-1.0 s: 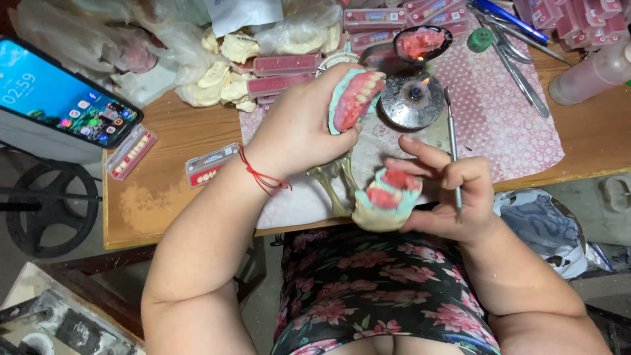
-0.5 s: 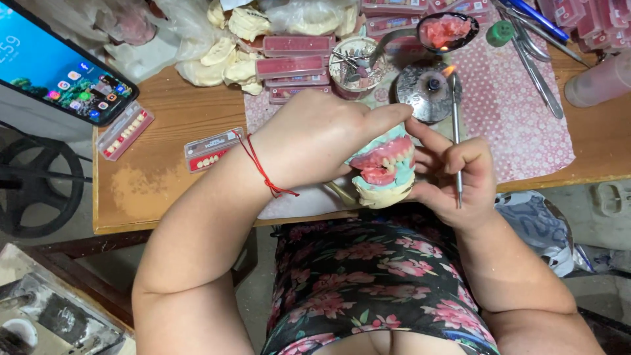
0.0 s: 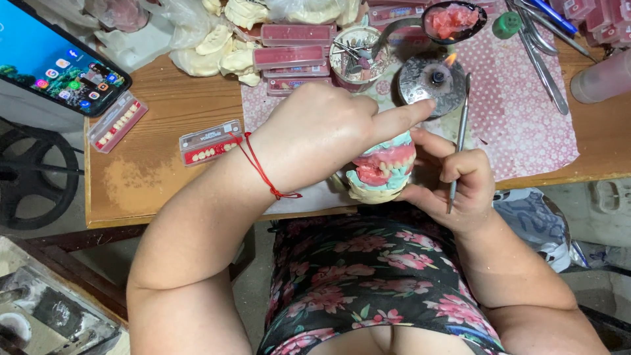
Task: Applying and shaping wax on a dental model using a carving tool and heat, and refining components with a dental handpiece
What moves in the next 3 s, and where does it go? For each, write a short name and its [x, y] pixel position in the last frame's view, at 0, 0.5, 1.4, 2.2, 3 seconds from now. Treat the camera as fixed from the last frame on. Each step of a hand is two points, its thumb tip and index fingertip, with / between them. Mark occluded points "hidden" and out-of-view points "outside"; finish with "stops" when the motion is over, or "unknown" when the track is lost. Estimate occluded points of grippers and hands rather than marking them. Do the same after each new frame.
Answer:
dental models on hinged articulator: [383, 166] [390, 165] [399, 172] [374, 142] [336, 132]
metal wax carving tool: [460, 141] [483, 142] [507, 160] [461, 137] [492, 126]
left hand: [369, 134]/[423, 104] [385, 118]/[439, 107] [399, 114]/[446, 119] [364, 120]/[381, 84] [330, 121]/[288, 77]
right hand: [407, 197]/[450, 180] [410, 204]/[460, 182] [400, 214]/[466, 197] [393, 188]/[436, 171] [489, 125]/[477, 101]

